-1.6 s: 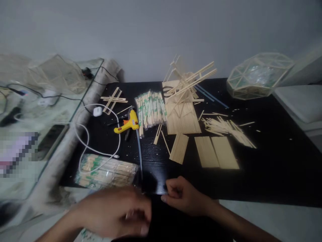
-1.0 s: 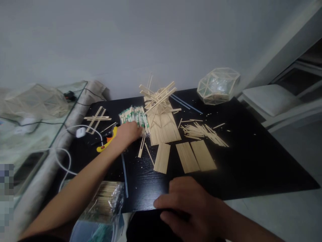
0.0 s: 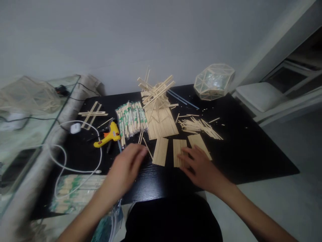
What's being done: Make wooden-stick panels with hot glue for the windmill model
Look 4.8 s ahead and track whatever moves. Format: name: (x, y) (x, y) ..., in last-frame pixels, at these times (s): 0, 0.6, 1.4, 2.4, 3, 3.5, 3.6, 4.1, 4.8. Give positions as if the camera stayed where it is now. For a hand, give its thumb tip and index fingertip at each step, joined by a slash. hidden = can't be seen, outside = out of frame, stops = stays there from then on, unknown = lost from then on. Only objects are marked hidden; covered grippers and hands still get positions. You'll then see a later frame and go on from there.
narrow wooden-stick panel: (160, 152) (161, 148) (159, 168) (159, 167) (159, 168) (158, 168) (158, 168) (158, 168) (161, 150)
wide wooden-stick panel: (180, 153) (177, 159) (179, 157) (180, 158) (180, 158) (180, 158) (180, 158) (180, 158) (188, 152)
clear and green chopstick wrapper: (139, 134) (154, 151) (147, 166) hidden hidden hidden hidden hidden (155, 167)
left hand: (144, 151)/(145, 153) (159, 154)/(154, 153) (154, 169)/(153, 161) (155, 176)/(154, 163) (155, 176)/(154, 163) (154, 176)/(154, 163) (154, 176)/(154, 163) (154, 175)/(154, 163) (164, 157)/(157, 158)
right hand: (183, 165)/(178, 157) (177, 172)/(173, 159) (176, 170)/(171, 158) (176, 170)/(170, 161) (176, 170)/(170, 162) (176, 170)/(170, 162) (176, 170)/(170, 161) (177, 169)/(170, 160) (171, 150)/(170, 141)

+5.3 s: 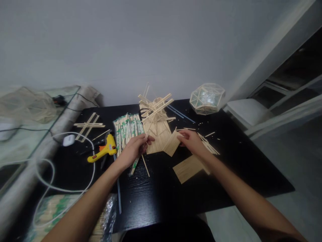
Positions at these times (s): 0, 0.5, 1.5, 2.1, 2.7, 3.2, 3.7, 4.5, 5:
clear and green chopstick wrapper: (137, 159) (136, 158) (155, 150) (157, 150) (149, 146) (186, 139) (198, 130) stops
bare wooden chopstick: hidden hidden hidden hidden hidden (146, 138) (154, 147) (149, 173) (154, 191)
bare wooden chopstick: hidden hidden hidden hidden hidden (148, 138) (157, 146) (190, 135) (167, 149)
left hand: (148, 137)/(153, 142) (149, 138)/(152, 144) (159, 153)/(159, 155) (159, 155)/(158, 158) (147, 142)/(147, 153) (127, 132)/(127, 144) (144, 139)/(143, 152) (151, 181)/(145, 192) (148, 191)/(145, 192)
right hand: (176, 135)/(176, 134) (149, 134)/(150, 138) (156, 143)/(160, 146) (157, 148)/(161, 152) (152, 146)/(160, 155) (193, 136)/(196, 143) (167, 145)/(168, 149) (177, 144)/(173, 146) (168, 152)/(175, 156)

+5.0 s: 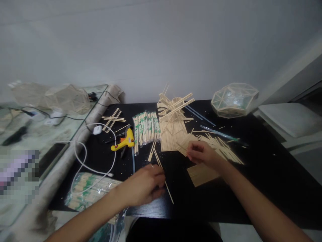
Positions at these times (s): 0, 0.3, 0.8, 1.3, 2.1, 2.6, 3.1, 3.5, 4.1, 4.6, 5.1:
yellow hot glue gun: (126, 141) (128, 139) (127, 139) (128, 116) stops
black cutting pliers: (123, 151) (123, 151) (123, 151) (123, 151) (127, 134) (123, 136) (120, 127) (115, 109) (156, 130) (160, 134) (162, 134)
bare wooden chopstick: (184, 148) (184, 147) (185, 144) (184, 143) (187, 137) (187, 142) (188, 141) (187, 141) (176, 127) (170, 135) (171, 134)
wrapped pair of chopsticks: hidden hidden hidden (135, 139) (135, 139) (130, 141) (138, 132) (148, 121) stops
left hand: (161, 185)/(159, 186) (124, 149)/(123, 144) (120, 145)/(122, 142) (123, 120)/(124, 116) (130, 139)/(121, 133) (120, 148)/(118, 139) unknown
right hand: (185, 152)/(191, 157) (183, 149)/(192, 155) (183, 147)/(192, 152) (183, 145)/(191, 151) (186, 140)/(184, 139) (186, 143)/(185, 144) (187, 143)/(185, 145) (186, 143)/(183, 144) (176, 130)/(170, 125) (167, 137)/(165, 137) (168, 136)/(167, 141)

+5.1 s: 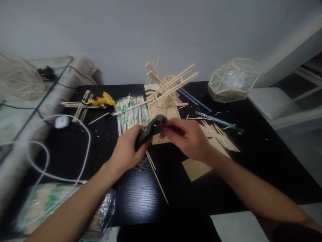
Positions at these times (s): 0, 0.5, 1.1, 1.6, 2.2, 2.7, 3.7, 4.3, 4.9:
bare wooden chopstick: (165, 126) (164, 126) (164, 126) (166, 131) (167, 132) (164, 128) (164, 132) (166, 130) (165, 127)
left hand: (148, 138)/(147, 136) (149, 137)/(147, 137) (146, 139)/(142, 143) (145, 140)/(143, 142) (145, 142)/(144, 144) (146, 139)/(142, 143) (143, 141)/(146, 140) (143, 141)/(141, 144) (145, 140)/(142, 142)
right hand: (160, 129)/(159, 135) (160, 130)/(156, 131) (159, 127)/(159, 134) (159, 132)/(165, 143) (161, 135)/(162, 142) (158, 132)/(160, 131) (159, 135)/(168, 144) (159, 133)/(169, 142) (160, 129)/(166, 138)

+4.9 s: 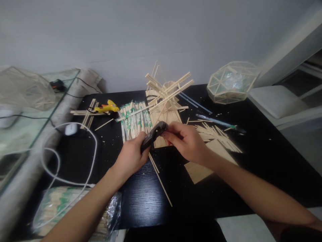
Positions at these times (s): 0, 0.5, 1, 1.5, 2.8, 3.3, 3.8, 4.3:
black cutting pliers: (154, 134) (151, 130) (156, 133) (154, 132) (154, 129) (147, 125) (153, 128) (155, 129)
bare wooden chopstick: (165, 131) (165, 132) (165, 132) (164, 132) (228, 124) (163, 123) (167, 124) (168, 125)
left hand: (148, 144)/(145, 146) (144, 140)/(141, 142) (143, 144)/(143, 142) (144, 143)/(143, 139) (151, 139)/(149, 138) (146, 135)/(144, 131) (148, 138)/(145, 130) (147, 139)/(144, 133)
right hand: (160, 133)/(166, 141) (165, 127)/(165, 138) (161, 138)/(157, 131) (166, 134)/(164, 136) (226, 85)/(219, 83) (161, 121)/(158, 127) (159, 125)/(161, 128) (162, 125)/(163, 132)

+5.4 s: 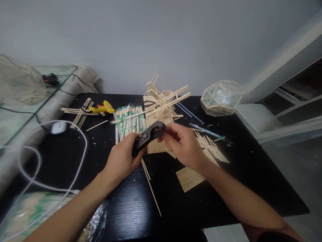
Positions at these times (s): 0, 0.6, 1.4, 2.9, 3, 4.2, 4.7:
black cutting pliers: (150, 134) (129, 121) (107, 116) (163, 150) (156, 150) (132, 146) (144, 157)
bare wooden chopstick: (164, 132) (166, 165) (155, 157) (160, 159) (160, 155) (154, 150) (151, 149)
left hand: (142, 145)/(140, 141) (142, 135)/(138, 142) (125, 129)/(132, 129) (157, 156)/(161, 152) (158, 156)/(160, 153) (136, 157)/(136, 147) (130, 167)/(136, 150)
right hand: (158, 132)/(159, 138) (158, 133)/(157, 131) (154, 159)/(161, 162) (159, 161)/(157, 160) (159, 161)/(157, 160) (156, 162)/(154, 165) (156, 162)/(156, 166)

